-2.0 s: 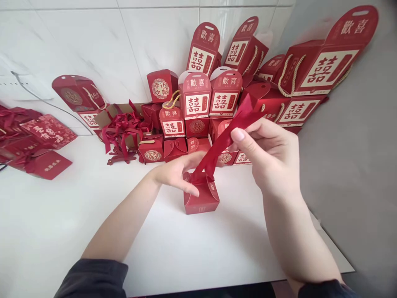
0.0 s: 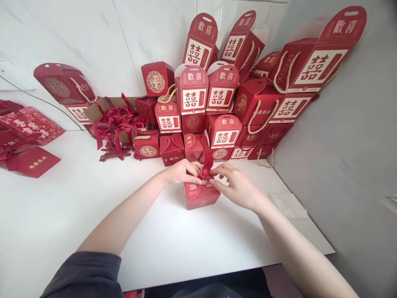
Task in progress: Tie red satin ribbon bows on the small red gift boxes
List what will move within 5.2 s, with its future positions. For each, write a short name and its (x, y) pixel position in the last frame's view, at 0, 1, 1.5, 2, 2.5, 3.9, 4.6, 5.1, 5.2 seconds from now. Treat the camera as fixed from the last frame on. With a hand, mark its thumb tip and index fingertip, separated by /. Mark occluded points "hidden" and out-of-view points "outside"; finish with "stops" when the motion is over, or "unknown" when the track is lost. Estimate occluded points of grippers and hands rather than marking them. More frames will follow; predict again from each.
small red gift box with petal flaps: (202, 191) (202, 190) (204, 176) (205, 185) (203, 190) (206, 191) stops
red satin ribbon: (206, 164) (232, 163) (157, 195) (206, 178) (204, 178) (204, 187) (206, 185) stops
left hand: (203, 185)/(203, 186) (203, 186)/(206, 185) (205, 177)/(206, 182) (204, 183)/(202, 186) (206, 182)/(202, 186) (205, 176)/(208, 176) (207, 177)/(209, 179) stops
right hand: (213, 180)/(208, 177) (258, 150)/(258, 154) (169, 214)/(165, 219) unknown

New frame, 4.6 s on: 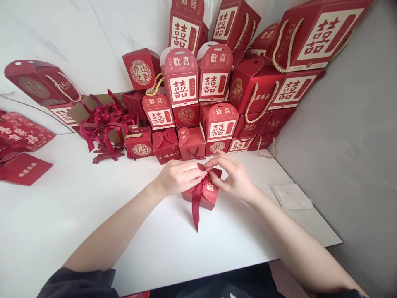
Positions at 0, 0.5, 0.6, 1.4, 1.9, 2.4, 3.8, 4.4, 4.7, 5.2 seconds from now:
red satin ribbon: (201, 183) (203, 183) (203, 183) (217, 173) (214, 175) (220, 179) (211, 169) (205, 175) (206, 179) (203, 181)
left hand: (202, 174)/(205, 175) (204, 173)/(204, 175) (204, 173)/(204, 175) (204, 173)/(204, 175) (204, 175)/(203, 177) (204, 175)/(203, 178) (203, 173)/(203, 173) (192, 181)/(183, 183) (192, 184)/(181, 186) (185, 192)/(178, 190)
right hand: (215, 174)/(207, 170) (215, 173)/(208, 166) (216, 171)/(210, 167) (232, 156)/(230, 149) (216, 179)/(206, 172) (219, 168)/(218, 164) (214, 171)/(221, 182) (219, 175)/(226, 180) (223, 173)/(232, 187) (219, 179)/(227, 185)

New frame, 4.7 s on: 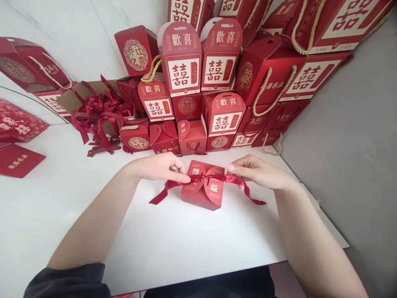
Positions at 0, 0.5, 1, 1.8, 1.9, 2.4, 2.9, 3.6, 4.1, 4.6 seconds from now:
small red gift box with petal flaps: (203, 185) (202, 186) (201, 186) (200, 187) (199, 188) (196, 188) stops
red satin ribbon: (205, 177) (202, 180) (201, 180) (200, 177) (202, 176) (203, 177) (202, 174) (195, 178) (195, 175) (200, 176)
left hand: (190, 182)/(178, 184) (182, 190)/(175, 188) (175, 191)/(171, 190) (182, 187)/(185, 187) (188, 185)/(191, 186) (199, 177)/(196, 179) (191, 177)/(191, 177) (177, 186)/(170, 185) (180, 186)/(181, 185) (195, 179)/(198, 174)
right hand: (224, 171)/(234, 186) (220, 177)/(228, 184) (221, 178)/(227, 185) (219, 175)/(226, 180) (218, 175)/(225, 180) (226, 179)/(231, 184) (221, 180)/(225, 185) (215, 174)/(224, 183) (213, 174)/(219, 184) (224, 179)/(230, 185)

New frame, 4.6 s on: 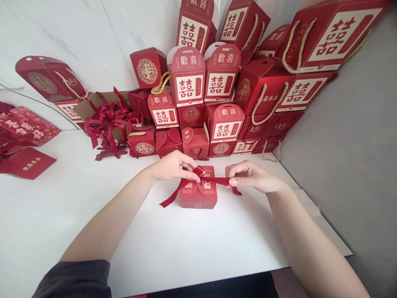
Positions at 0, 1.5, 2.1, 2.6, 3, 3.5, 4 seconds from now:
red satin ribbon: (204, 179) (200, 178) (196, 180) (195, 180) (195, 180) (198, 177) (199, 178)
left hand: (199, 181)/(202, 177) (191, 187)/(197, 183) (183, 190)/(177, 192) (174, 191)/(171, 186) (174, 189)/(172, 191) (192, 184)/(192, 187) (196, 180)/(200, 178)
right hand: (227, 182)/(232, 187) (209, 179)/(209, 182) (213, 171)/(219, 181) (214, 176)/(225, 180) (215, 178)/(225, 182) (214, 177)/(223, 183) (217, 179)/(225, 185)

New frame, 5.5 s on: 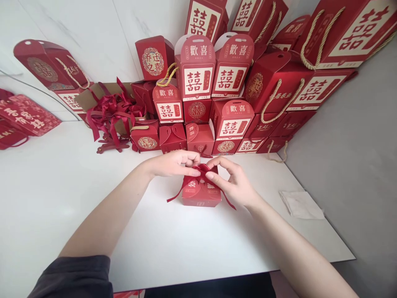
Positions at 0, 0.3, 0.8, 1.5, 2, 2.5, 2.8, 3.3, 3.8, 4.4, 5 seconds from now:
left hand: (203, 175)/(192, 171) (202, 172)/(198, 179) (203, 170)/(199, 180) (195, 181)/(201, 166) (191, 186)/(177, 186) (185, 187)/(178, 185) (179, 189)/(183, 179) (178, 189)/(175, 190) (204, 177)/(202, 182) (205, 183)/(209, 177) (207, 178)/(204, 174)
right hand: (207, 172)/(208, 173) (206, 172)/(208, 173) (207, 177)/(206, 180) (221, 162)/(218, 164) (230, 170)/(231, 180) (215, 173)/(224, 181) (217, 171)/(226, 178) (221, 173)/(231, 181) (218, 173)/(228, 180) (211, 179)/(202, 180) (208, 170)/(208, 173)

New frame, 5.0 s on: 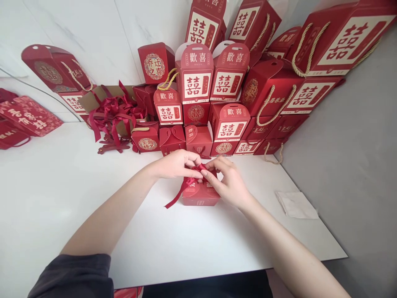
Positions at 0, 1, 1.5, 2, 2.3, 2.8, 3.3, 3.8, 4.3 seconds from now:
red satin ribbon: (197, 175) (198, 175) (203, 170) (200, 180) (199, 179) (199, 179) (203, 178) (202, 177) (190, 183)
left hand: (204, 178)/(202, 174) (203, 170)/(196, 174) (194, 177)/(190, 171) (188, 187)/(182, 182) (188, 192)/(176, 191) (174, 187)/(174, 187) (202, 178)/(197, 182) (199, 181)/(205, 175) (201, 180)/(201, 180)
right hand: (205, 170)/(206, 173) (204, 173)/(207, 174) (224, 176)/(220, 171) (214, 174)/(225, 185) (214, 175)/(226, 185) (216, 176)/(224, 186) (214, 176)/(222, 186) (216, 183)/(213, 187) (202, 179)/(196, 176)

